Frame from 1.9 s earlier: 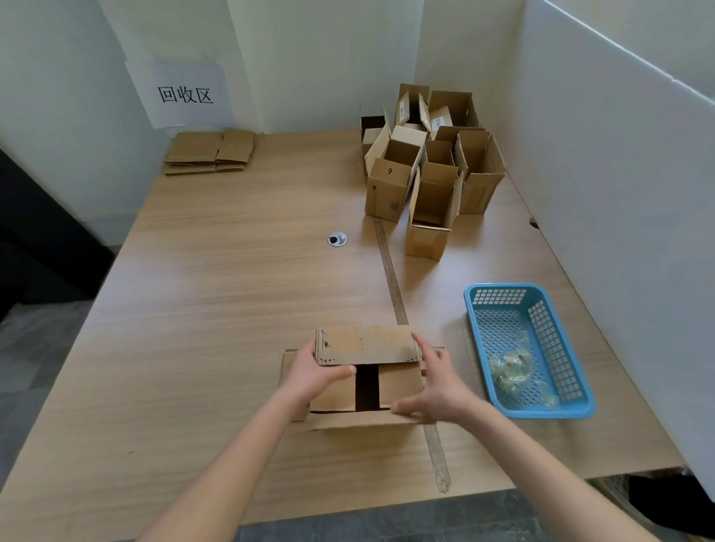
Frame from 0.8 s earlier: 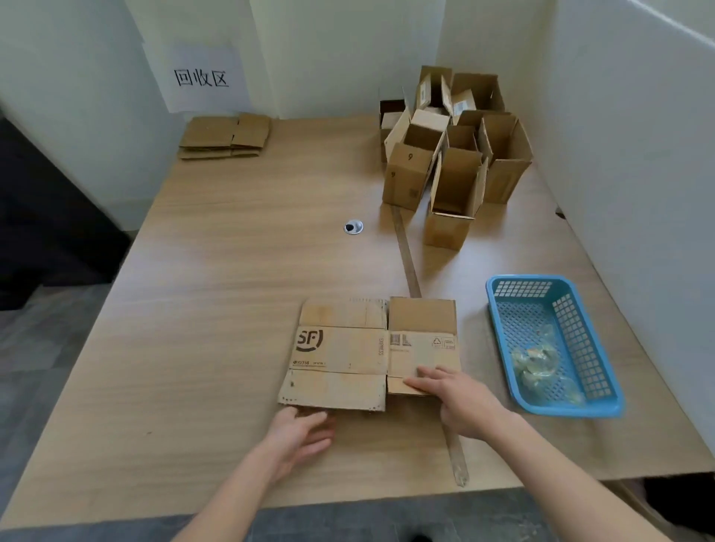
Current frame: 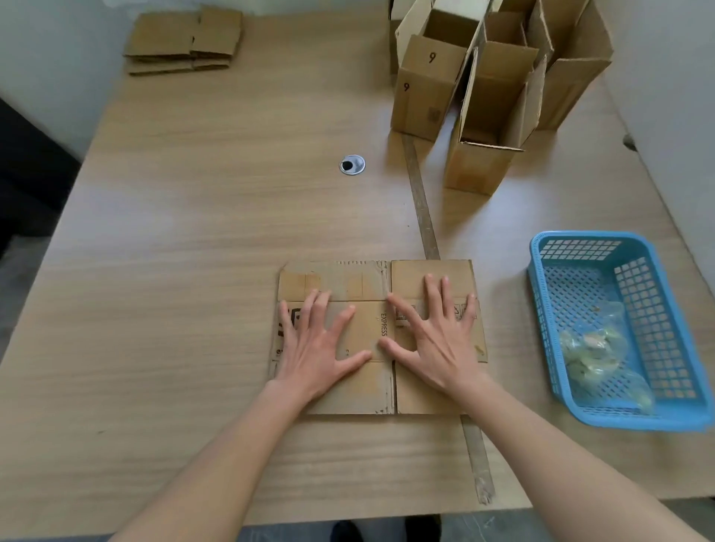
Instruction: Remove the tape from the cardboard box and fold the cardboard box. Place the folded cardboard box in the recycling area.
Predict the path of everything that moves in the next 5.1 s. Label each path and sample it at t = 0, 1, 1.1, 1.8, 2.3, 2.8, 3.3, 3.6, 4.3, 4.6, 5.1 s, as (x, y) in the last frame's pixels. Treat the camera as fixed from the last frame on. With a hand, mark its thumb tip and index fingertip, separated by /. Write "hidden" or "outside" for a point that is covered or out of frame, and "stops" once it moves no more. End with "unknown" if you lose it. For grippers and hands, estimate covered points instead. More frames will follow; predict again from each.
SF-printed cardboard box: (378, 338) (377, 341) (376, 345) outside outside outside outside outside (185, 49) (188, 54) (174, 33)
left hand: (368, 352)/(351, 307) (359, 356)/(307, 316) (355, 363)/(303, 324) outside outside outside outside outside (155, 32)/(144, 29) (166, 45)/(169, 31) (151, 22)/(155, 9)
right hand: (383, 338)/(393, 296) (423, 361)/(440, 315) (420, 362)/(435, 318) (56, 288)/(62, 203) outside outside outside outside (195, 30)/(227, 28) (186, 32)/(204, 19) (170, 12)/(193, 2)

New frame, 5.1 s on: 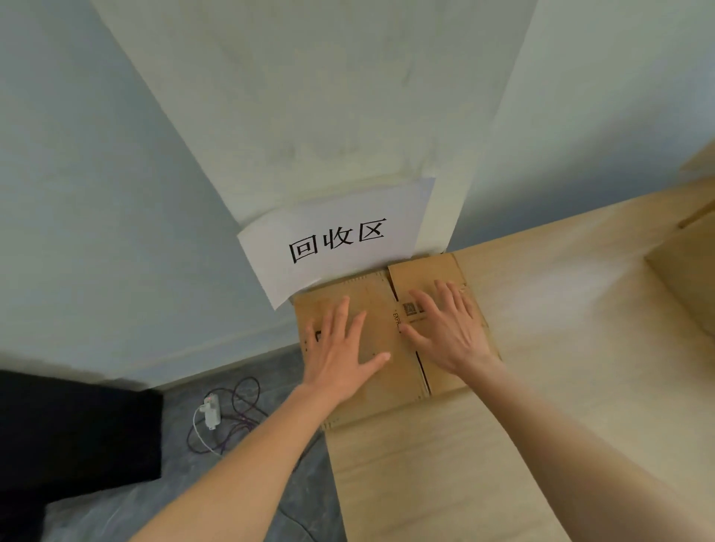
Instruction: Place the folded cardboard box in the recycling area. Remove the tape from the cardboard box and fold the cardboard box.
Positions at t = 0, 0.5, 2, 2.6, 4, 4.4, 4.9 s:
left hand: (387, 352)/(359, 308) outside/(387, 531) unknown
right hand: (404, 324)/(415, 291) outside unknown

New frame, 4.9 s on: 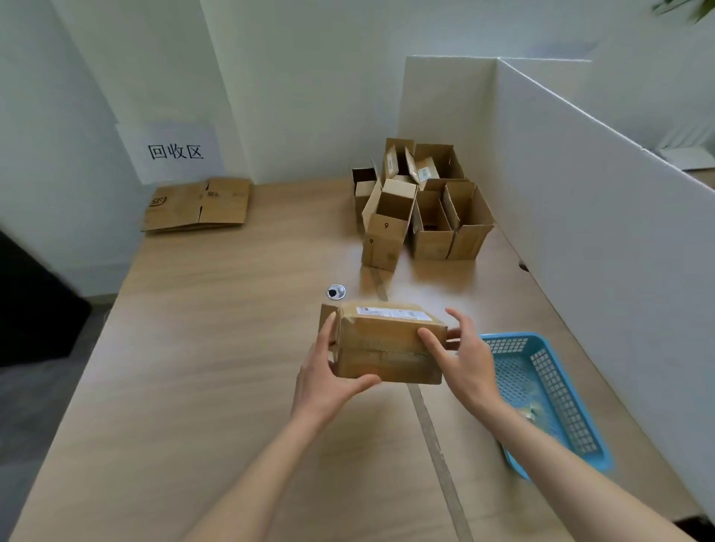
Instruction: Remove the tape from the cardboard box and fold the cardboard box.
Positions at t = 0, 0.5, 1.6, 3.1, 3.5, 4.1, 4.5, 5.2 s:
small cardboard box with white label: (387, 343) (382, 379) (374, 410) (380, 415) (379, 408) (382, 404) (383, 404) (397, 404)
small scrap of clear tape: hidden hidden hidden hidden hidden (425, 404) (426, 401) (517, 427)
left hand: (382, 380)/(334, 312) (376, 408)/(331, 355) (398, 412)/(377, 385) (394, 417)/(388, 387) (399, 408)/(391, 384) (396, 410)/(393, 382) (395, 412)/(394, 383) (414, 412)/(408, 384)
right hand: (424, 330)/(445, 309) (408, 384)/(421, 351) (423, 429)/(428, 432) (422, 400)/(418, 399) (421, 406)/(419, 404) (425, 403)/(415, 390) (427, 398)/(426, 398) (524, 427)/(520, 412)

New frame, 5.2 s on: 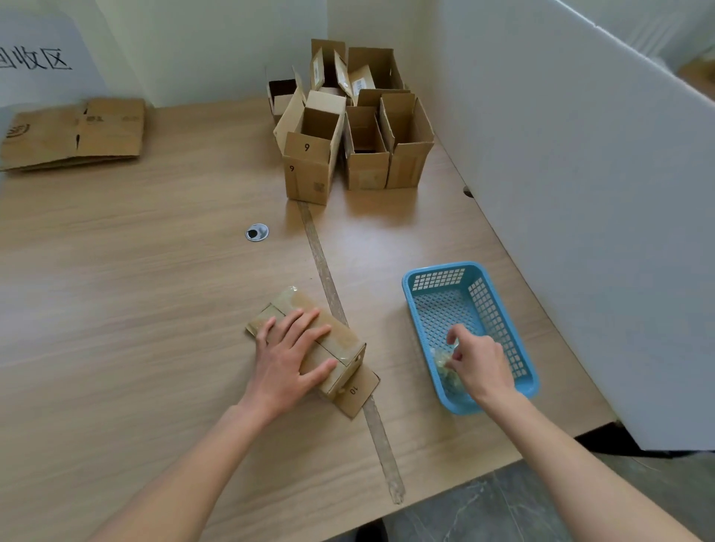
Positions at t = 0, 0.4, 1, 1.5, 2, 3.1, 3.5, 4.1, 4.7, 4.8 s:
left hand: (331, 357)/(327, 327) (332, 356)/(328, 326) (335, 354)/(328, 325) (322, 396)/(331, 305) (338, 402)/(333, 329) (349, 392)/(333, 326) (349, 391)/(332, 325) (348, 393)/(331, 326) (350, 390)/(337, 323) (349, 389)/(337, 323)
right hand: (454, 359)/(450, 344) (445, 363)/(448, 349) (348, 380)/(360, 356) (344, 376)/(363, 356) (349, 381)/(361, 354) (357, 368)/(359, 356) (356, 370)/(356, 365) (355, 375)/(362, 337) stops

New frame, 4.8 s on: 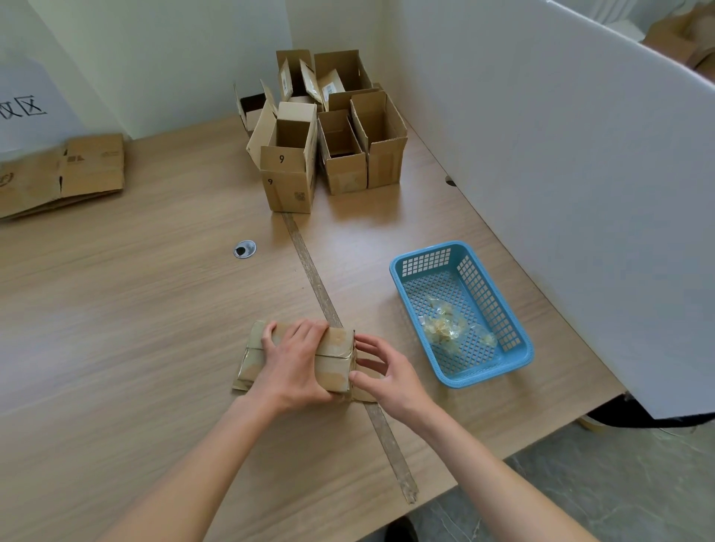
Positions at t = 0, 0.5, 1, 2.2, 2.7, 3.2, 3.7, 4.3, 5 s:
right hand: (354, 376)/(356, 338) (357, 368)/(355, 334) (354, 369)/(355, 339) (353, 368)/(356, 347) (360, 368)/(358, 356) (362, 369)/(360, 368) (358, 369)/(359, 369) (361, 363)/(365, 368) (360, 367)/(364, 366)

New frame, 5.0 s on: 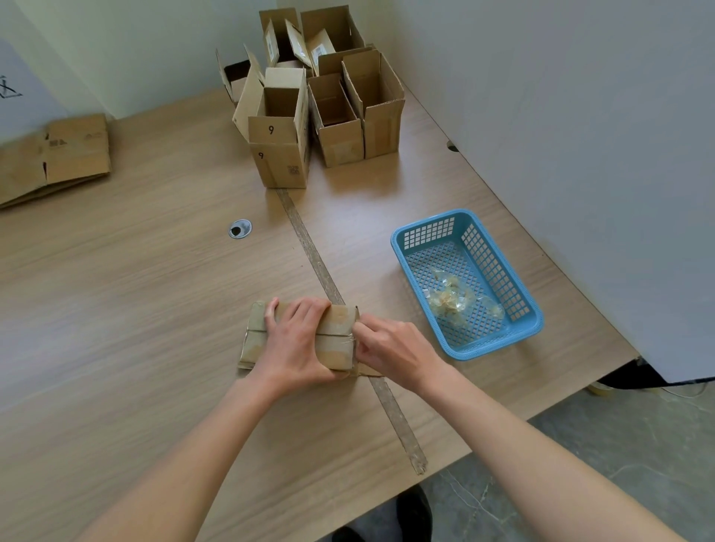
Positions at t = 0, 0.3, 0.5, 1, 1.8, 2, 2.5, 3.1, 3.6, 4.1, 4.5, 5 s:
small cardboard box with white label: (301, 340) (303, 339) (303, 338) (311, 327) (308, 316) (312, 316) (316, 325) (325, 324) (335, 331) (338, 334) (337, 336) (330, 342)
long strip of clear tape: (331, 334) (332, 336) (334, 337) (325, 329) (313, 312) (314, 313) (331, 304) (344, 304) (349, 321) (354, 328) (361, 324) (408, 300)
left hand: (350, 372)/(331, 309) (351, 374)/(333, 311) (348, 374)/(331, 311) (312, 362)/(329, 283) (333, 343)/(301, 290) (326, 350)/(309, 291) (312, 358)/(319, 290) (362, 339)/(323, 282) (342, 365)/(328, 292) (352, 367)/(329, 299) (348, 370)/(330, 301) (329, 377)/(323, 305)
right hand: (363, 343)/(368, 341) (373, 345)/(369, 325) (360, 345)/(367, 335) (344, 319)/(349, 316) (324, 326)/(329, 326) (323, 327)/(328, 324) (347, 288)/(352, 289) (360, 295)/(366, 296) (374, 316)/(382, 318) (385, 320)/(389, 319) (404, 304)/(409, 306) (463, 268)/(451, 254)

